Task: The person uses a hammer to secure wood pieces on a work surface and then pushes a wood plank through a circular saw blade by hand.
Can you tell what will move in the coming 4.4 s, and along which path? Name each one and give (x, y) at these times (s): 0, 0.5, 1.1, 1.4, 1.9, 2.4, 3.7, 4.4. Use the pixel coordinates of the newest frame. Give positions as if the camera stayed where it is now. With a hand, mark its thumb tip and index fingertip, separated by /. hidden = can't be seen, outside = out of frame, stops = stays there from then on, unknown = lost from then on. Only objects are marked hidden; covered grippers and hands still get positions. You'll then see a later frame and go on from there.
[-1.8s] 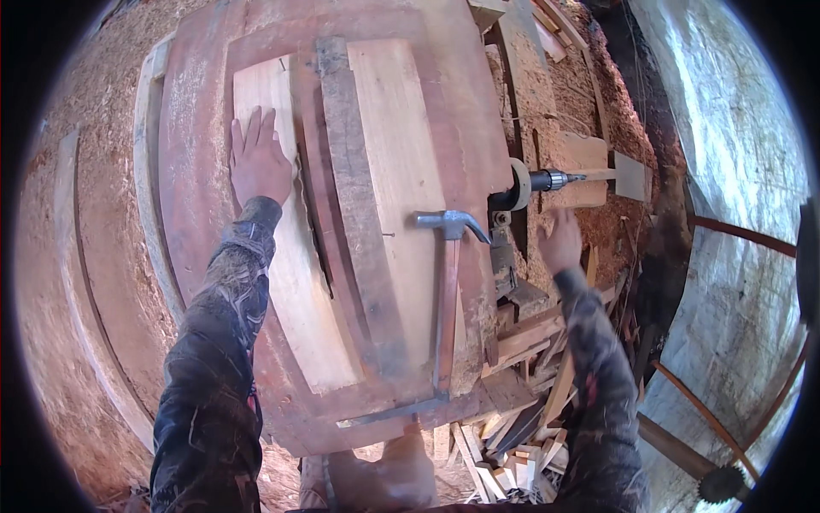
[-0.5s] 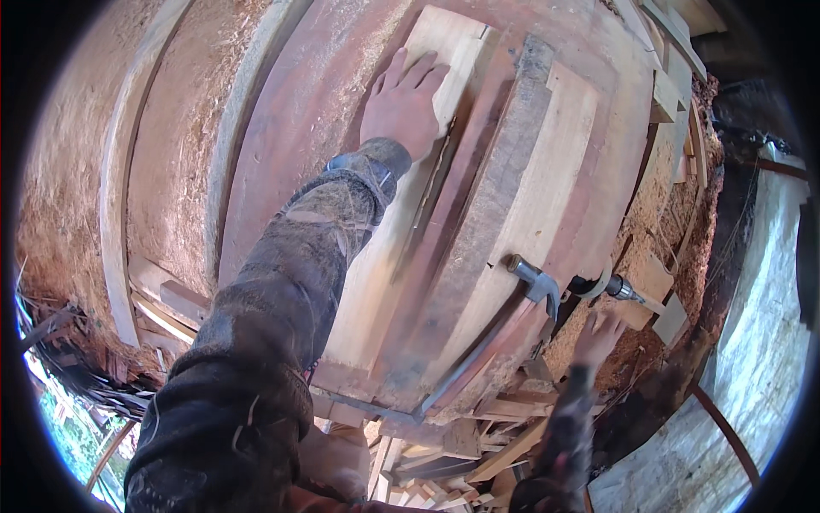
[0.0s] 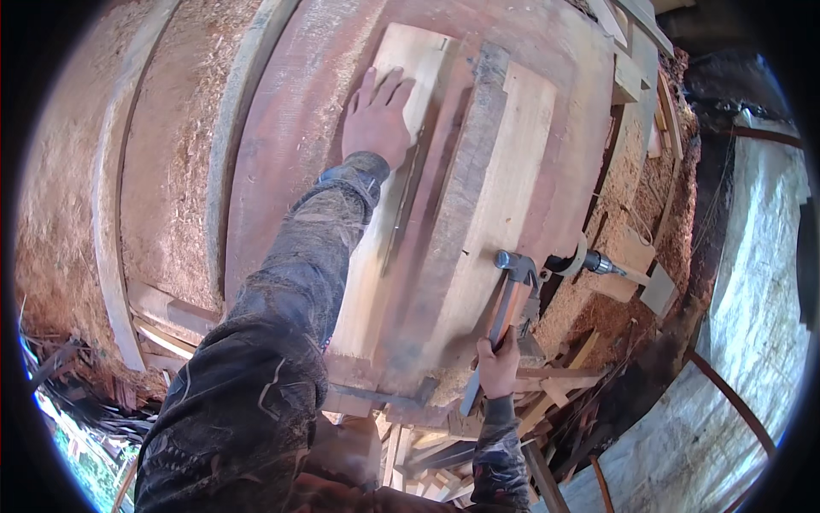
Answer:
claw hammer with wooden handle: (505, 314) (486, 314) (486, 314) (486, 314) (486, 314) (486, 314) (535, 121) (722, 160)
right hand: (486, 336)/(493, 340) (581, 277)/(598, 252) (570, 260)/(576, 238) (574, 265)/(577, 244) (570, 258)/(580, 238) (567, 256)/(578, 236) (529, 175)/(540, 172) (586, 94)/(584, 96)

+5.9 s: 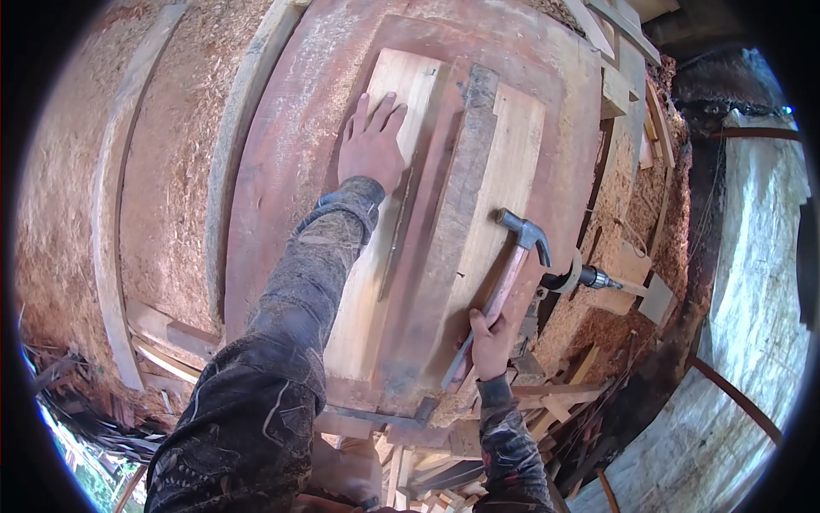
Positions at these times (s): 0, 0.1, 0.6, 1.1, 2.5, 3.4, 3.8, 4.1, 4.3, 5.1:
claw hammer with wooden handle: (504, 285) (504, 286) (503, 285) (502, 288) (459, 53) (399, 115) (607, 432) outside outside (519, 414)
small metal nail: (433, 72) (433, 72) (433, 72) (433, 72) hidden hidden hidden hidden hidden (403, 88)
left hand: (387, 137)/(401, 106) (388, 137)/(402, 106) (387, 137)/(401, 106) (385, 137)/(399, 107) (396, 144)/(392, 109) (402, 146)/(389, 100) (392, 131)/(386, 97) (381, 355)/(410, 338) (370, 428)/(394, 414) (408, 92)/(406, 89)
right hand: (477, 312)/(478, 315) (476, 312)/(479, 314) (476, 311)/(478, 315) (477, 318)/(489, 307) outside (505, 66)/(468, 91) unknown

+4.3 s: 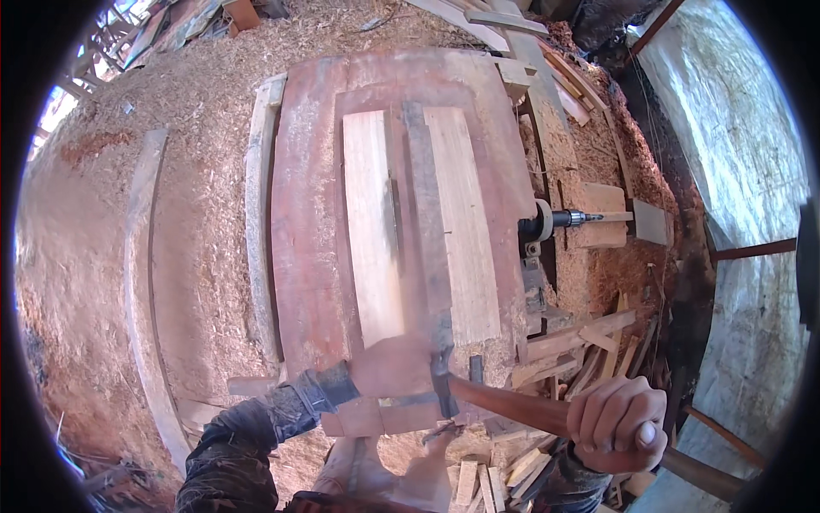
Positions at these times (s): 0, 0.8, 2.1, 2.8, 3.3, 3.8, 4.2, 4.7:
claw hammer with wooden handle: (515, 404) (538, 307) (394, 81) (389, 116) (474, 149) (483, 308) (468, 309) (468, 309)
small metal nail: hidden (366, 135) (356, 120) (361, 116) (358, 119) stops
left hand: (423, 365)/(439, 346) (371, 138)/(369, 137) (361, 133)/(360, 122) (360, 132)/(361, 122) (356, 128)/(356, 124) (371, 161)/(368, 145) stops
right hand: (649, 435)/(616, 451) (616, 352)/(601, 357) (406, 114)/(416, 111) (408, 132)/(416, 124) (470, 192)/(475, 196) (474, 347)/(478, 351) (535, 280)/(540, 275) (554, 242)/(548, 229)

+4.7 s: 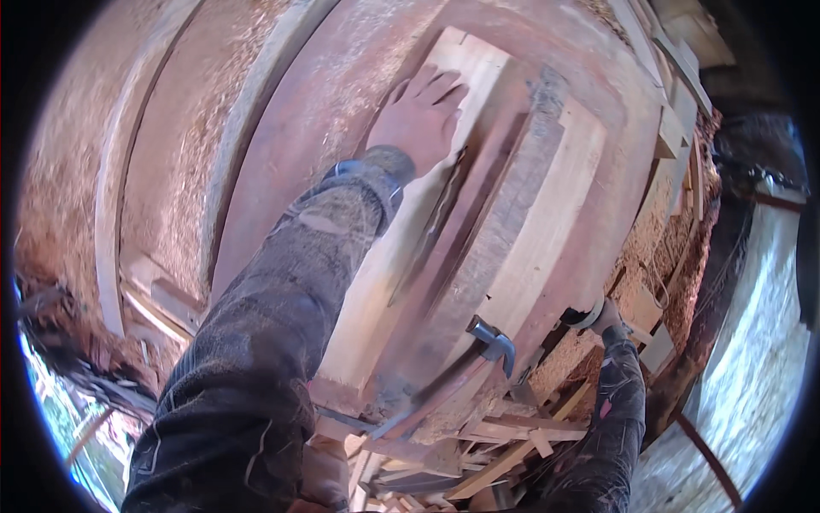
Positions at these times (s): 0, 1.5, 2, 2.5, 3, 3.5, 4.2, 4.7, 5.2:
claw hammer with wooden handle: (451, 382) (520, 405) (661, 60) (717, 59) (760, 125) (716, 86) (578, 12) (582, 62) (431, 451)
right hand: (579, 316)/(583, 297) (506, 425)/(505, 408) (642, 133)/(627, 147) (668, 87)/(645, 99) (689, 115)/(653, 115) (650, 98)/(631, 111) (618, 70)/(619, 93) (598, 126)/(602, 158) (389, 464)/(393, 461)

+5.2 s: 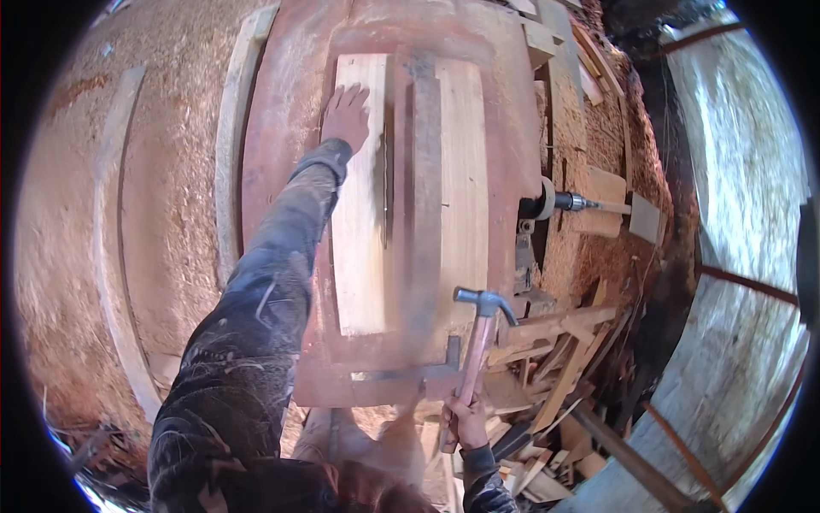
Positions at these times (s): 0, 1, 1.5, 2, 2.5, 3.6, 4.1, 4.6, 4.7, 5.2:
claw hammer with wooden handle: (474, 357) (387, 360) (387, 360) (387, 360) (384, 360) (544, 383) (547, 395) stops
metal try square: (413, 373) (413, 373) (413, 373) (413, 373) (413, 373) (423, 353) (524, 408) (548, 339) (540, 367) (552, 360)
left hand: (368, 109)/(370, 88) (308, 204)/(295, 187) (306, 210)/(297, 194) (315, 204)/(306, 187) (314, 207)/(305, 192) (387, 352)/(390, 339) (493, 408)/(495, 394) (546, 330)/(535, 324) (541, 352)/(532, 345) (400, 416)/(391, 406)
right hand: (450, 397)/(453, 395) (564, 237)/(573, 220) (551, 206)/(549, 192) (563, 225)/(569, 201) (405, 386)/(417, 372) (531, 395)/(533, 393) (528, 419)/(538, 411) (419, 491)/(413, 490) (411, 507)/(405, 508) (448, 498)/(450, 490)

